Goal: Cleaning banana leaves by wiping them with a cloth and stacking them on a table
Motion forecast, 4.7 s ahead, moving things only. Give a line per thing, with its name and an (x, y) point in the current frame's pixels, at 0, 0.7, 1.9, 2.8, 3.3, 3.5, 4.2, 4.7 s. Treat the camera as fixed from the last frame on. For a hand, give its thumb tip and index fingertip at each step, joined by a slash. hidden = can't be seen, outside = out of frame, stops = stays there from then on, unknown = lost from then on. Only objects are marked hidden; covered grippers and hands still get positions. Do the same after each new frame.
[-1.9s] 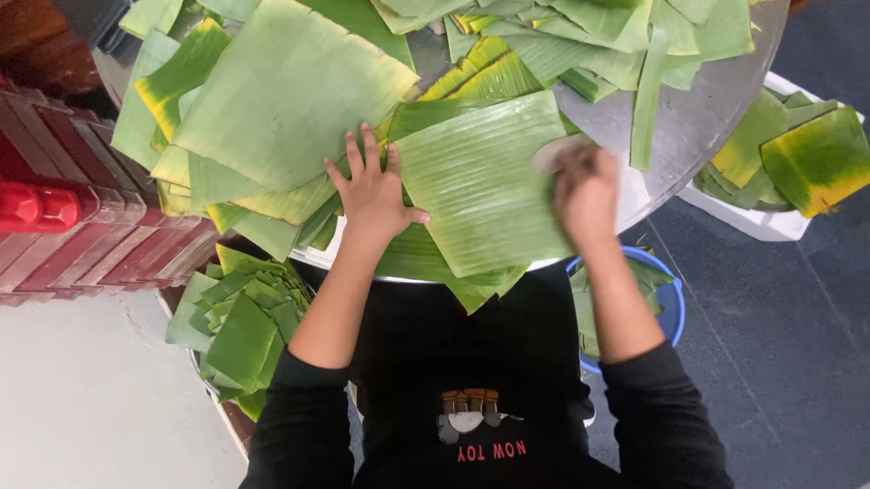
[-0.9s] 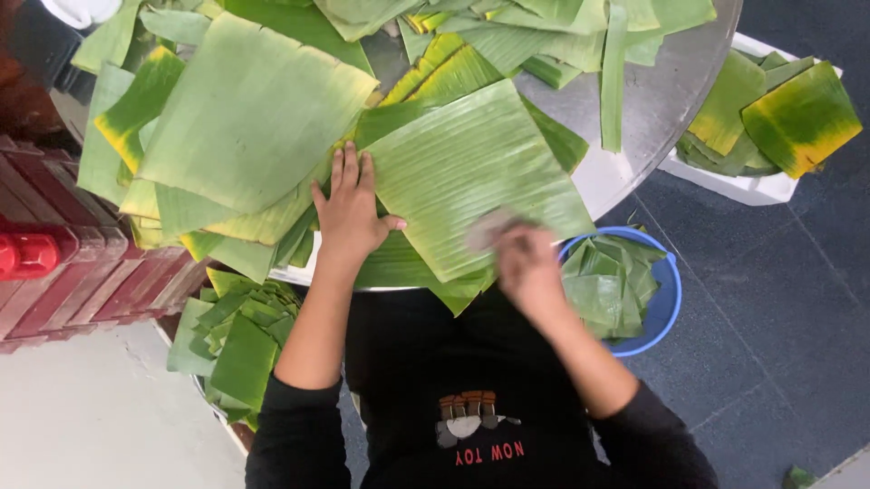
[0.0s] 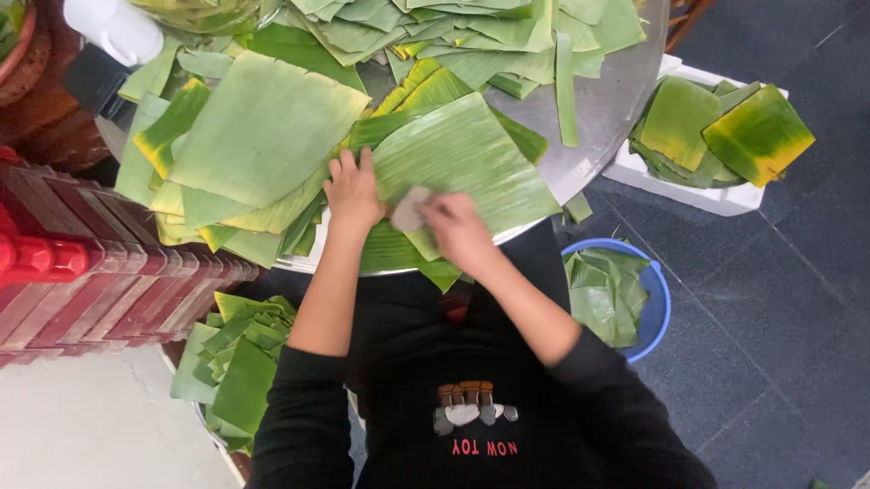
grey wiping cloth: (412, 209) (597, 222) hidden (378, 129) (473, 80) (380, 114) (381, 215) (377, 240)
pale square banana leaf: (465, 174) (460, 196) (648, 321) (542, 180) stops
glossy green banana leaf: (389, 249) (389, 249) (411, 195) (447, 191) (451, 181) (455, 162) (447, 147) (441, 164)
left hand: (391, 219)/(365, 151) (371, 198)/(373, 187) (374, 178)/(340, 142) (389, 179)/(381, 159) (391, 171)/(382, 150) (394, 150)/(386, 142) (388, 150)/(376, 122) (379, 151)/(376, 121)
right hand: (441, 210)/(443, 202) (601, 224)/(599, 199) (656, 288)/(676, 311) (382, 166)/(386, 131) (486, 93)/(483, 81) (399, 120)/(387, 111) (407, 210)/(386, 212) (400, 263)/(379, 252)

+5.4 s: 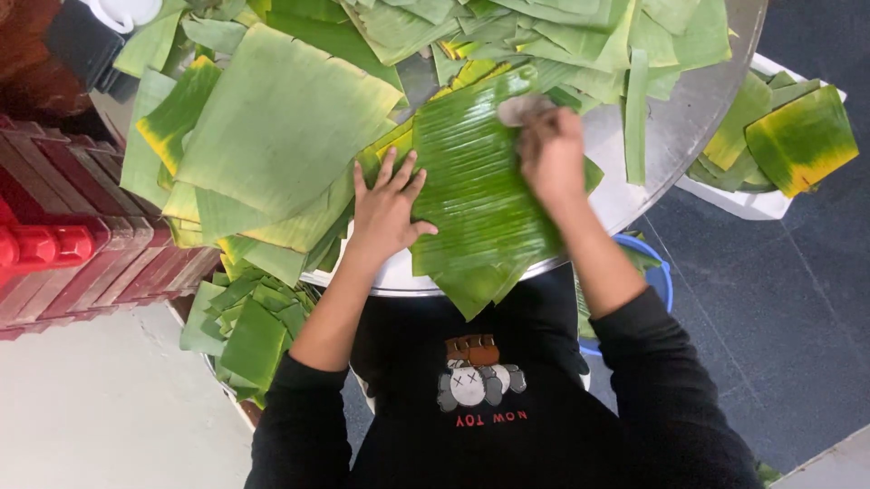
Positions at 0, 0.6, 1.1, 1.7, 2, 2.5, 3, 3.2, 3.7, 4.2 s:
grey wiping cloth: (521, 110) (434, 240) (579, 189) (605, 207) (609, 188) (363, 174) (462, 298) (446, 242) (487, 120) (482, 113)
glossy green banana leaf: (487, 174) (486, 173) (476, 189) (486, 196) (467, 187) (480, 169) (462, 206) (464, 205) (466, 210) (478, 197)
left hand: (438, 240)/(422, 175) (419, 241)/(422, 173) (440, 291)/(444, 247) (388, 164)/(396, 148) (372, 160)/(371, 141) (366, 192)/(365, 175) (394, 215)/(367, 173) (404, 215)/(371, 165) (413, 213)/(377, 162) (420, 211)/(386, 155)
right hand: (505, 156)/(504, 146) (438, 266)/(434, 250) (577, 208)/(586, 197) (604, 201)/(609, 191) (608, 181)/(621, 163) (370, 181)/(363, 178) (485, 290)/(467, 296) (471, 263)/(453, 252) (499, 129)/(496, 127) (481, 125)/(477, 109)

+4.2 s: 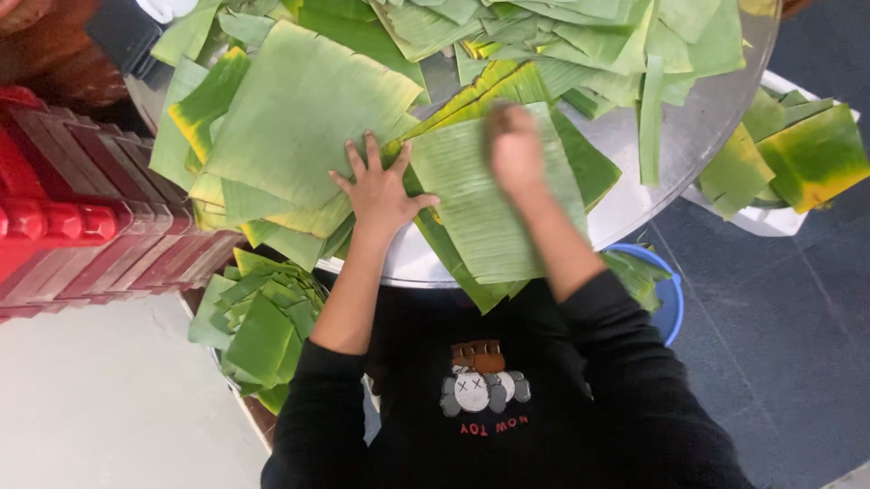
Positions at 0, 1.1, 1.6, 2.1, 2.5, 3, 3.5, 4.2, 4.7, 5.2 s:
grey wiping cloth: (500, 115) (442, 166) (452, 188) (490, 180) (525, 264) (497, 219) (496, 239) (578, 164) (546, 130) (555, 130)
glossy green banana leaf: (495, 193) (516, 170) (516, 168) (510, 164) (505, 169) (507, 170) (510, 172) (508, 212) (490, 235) (504, 285)
left hand: (438, 204)/(407, 149) (456, 228)/(432, 163) (459, 215)/(440, 157) (464, 217)/(442, 155) (463, 217)/(457, 171) (490, 259)/(474, 207) (487, 261)/(474, 208) (505, 306)/(488, 256) (466, 302)/(469, 295) (400, 287)/(404, 291)
right hand: (498, 127)/(495, 112) (441, 188)/(434, 178) (455, 212)/(455, 205) (517, 191)/(514, 186) (521, 248)/(518, 238) (503, 242)/(501, 231) (506, 251)/(501, 246) (586, 184)/(586, 169) (555, 147)/(555, 136) (564, 148)/(562, 139)

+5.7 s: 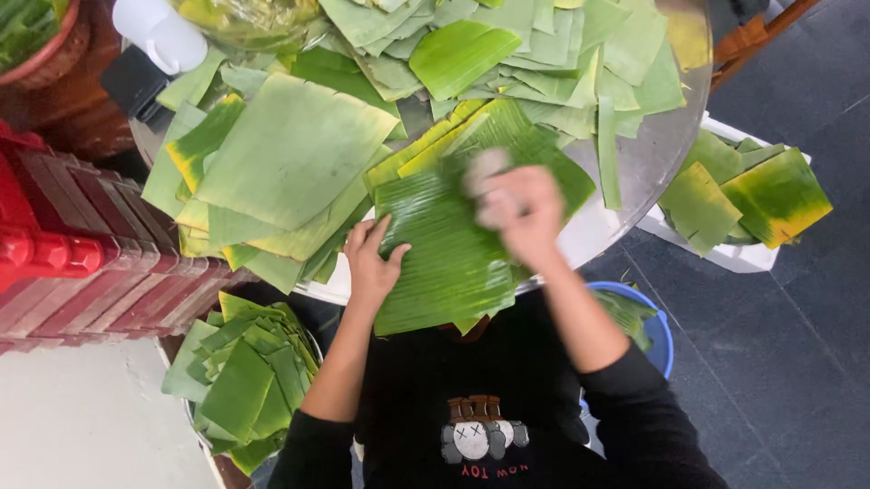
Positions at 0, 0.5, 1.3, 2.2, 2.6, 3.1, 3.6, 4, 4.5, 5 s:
grey wiping cloth: (485, 174) (478, 145) (452, 137) (578, 85) (587, 179) (462, 177) (448, 180) (448, 180) (448, 180) (434, 189)
glossy green banana leaf: (442, 249) (441, 251) (457, 250) (456, 241) (462, 247) (406, 284) (628, 317) (628, 341) (552, 348) (552, 348)
yellow-edged ribbed banana leaf: (523, 147) (523, 147) (523, 147) (523, 147) (523, 147) (523, 147) (523, 147) (523, 147) (500, 184) (486, 184)
left hand: (409, 246)/(389, 219) (409, 244)/(396, 223) (400, 244)/(396, 226) (393, 247)/(388, 218) (391, 243)/(388, 240) (318, 278)/(312, 265) (478, 274)/(478, 271) (467, 269)/(471, 258) (481, 260)/(474, 229) (475, 269)/(481, 262)
right hand: (489, 193)/(488, 207) (488, 145)/(484, 148) (440, 160)/(448, 156) (573, 81)/(575, 70) (618, 155)/(618, 133) (468, 180)/(457, 161) (642, 343)/(646, 334) (635, 367)/(650, 381) (527, 214)/(526, 204) (431, 206)/(425, 201)

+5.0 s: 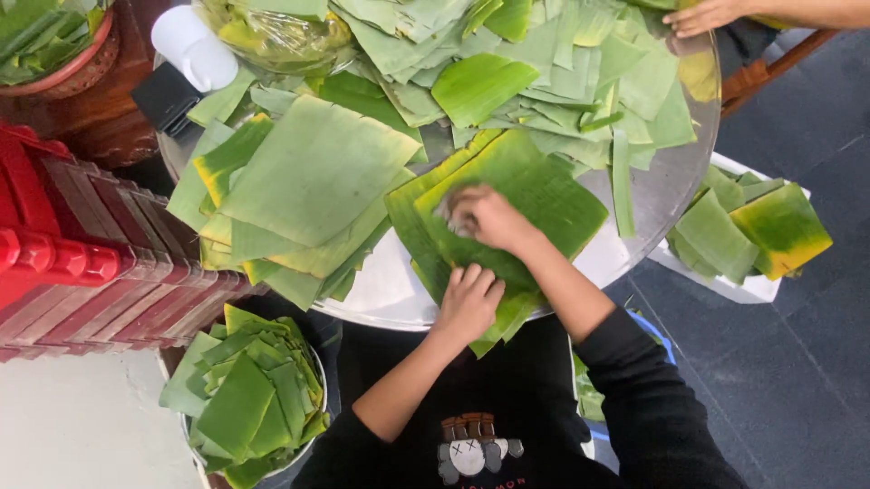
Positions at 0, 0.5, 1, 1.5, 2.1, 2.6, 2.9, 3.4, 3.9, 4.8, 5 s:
grey wiping cloth: (457, 212) (456, 221) (455, 230) (466, 248) (532, 180) (481, 169) (479, 168) (475, 192) (465, 298) (463, 276) (552, 250)
yellow-edged ribbed banana leaf: (514, 211) (510, 249) (516, 263) (516, 255) (505, 234) (505, 232) (505, 226) (510, 224) (516, 219) stops
left hand: (495, 293)/(500, 286) (500, 305)/(512, 290) (456, 273)/(433, 233) (462, 281)/(456, 208) (469, 272)/(437, 203) (466, 273)/(417, 197) (468, 271)/(415, 196) (465, 271)/(422, 194) (472, 274)/(445, 217) (460, 299)/(442, 223) (460, 300)/(442, 222)
right hand: (453, 228)/(447, 224) (490, 296)/(492, 291) (451, 237)/(450, 227) (479, 245)/(474, 247) (542, 196)/(538, 190) (479, 170)/(476, 165) (473, 180)/(469, 171) (486, 203)/(480, 195) (471, 311)/(468, 308) (466, 299)/(462, 293) (557, 275)/(554, 266)

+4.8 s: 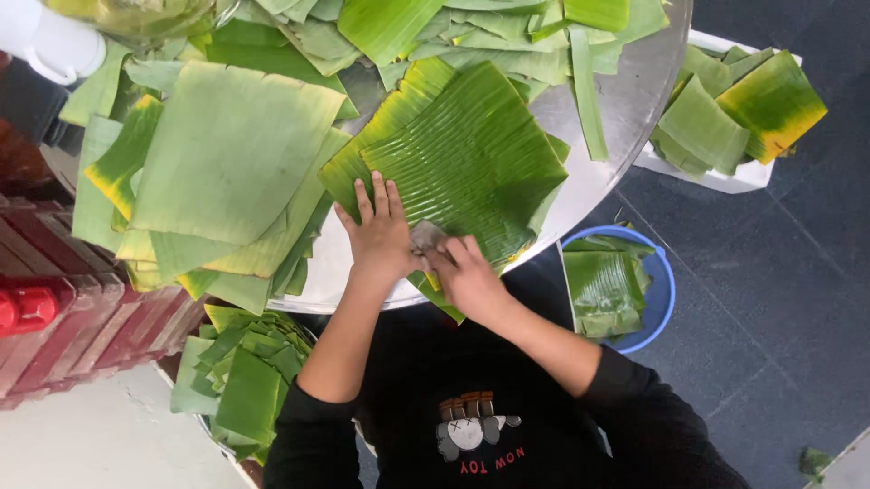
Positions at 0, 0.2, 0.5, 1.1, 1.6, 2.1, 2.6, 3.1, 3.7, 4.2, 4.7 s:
grey wiping cloth: (427, 239) (520, 190) (533, 193) (561, 182) (569, 146) (566, 136) (345, 185) (368, 188) stops
yellow-edged ribbed banana leaf: (465, 166) (462, 174) (461, 177) (464, 175) (470, 184) (434, 272) (448, 202) (433, 211) (442, 212) (439, 214) (454, 200)
left hand: (427, 267)/(390, 186) (426, 268)/(389, 186) (424, 282)/(441, 236) (443, 270)/(446, 254) (448, 299)/(456, 281) (359, 177)/(365, 175) (340, 192)/(334, 174) (355, 229)/(345, 199) (355, 230)/(346, 202) (355, 227)/(348, 199) (361, 220)/(350, 196)
right hand: (434, 265)/(429, 258) (529, 217)/(524, 209) (532, 223)/(529, 223) (568, 208)/(568, 197) (572, 159)/(576, 145) (570, 154)/(578, 130) (357, 193)/(348, 182) (404, 126)/(419, 111) (465, 93)/(454, 109) (515, 79)/(435, 90) (453, 104)/(441, 82)

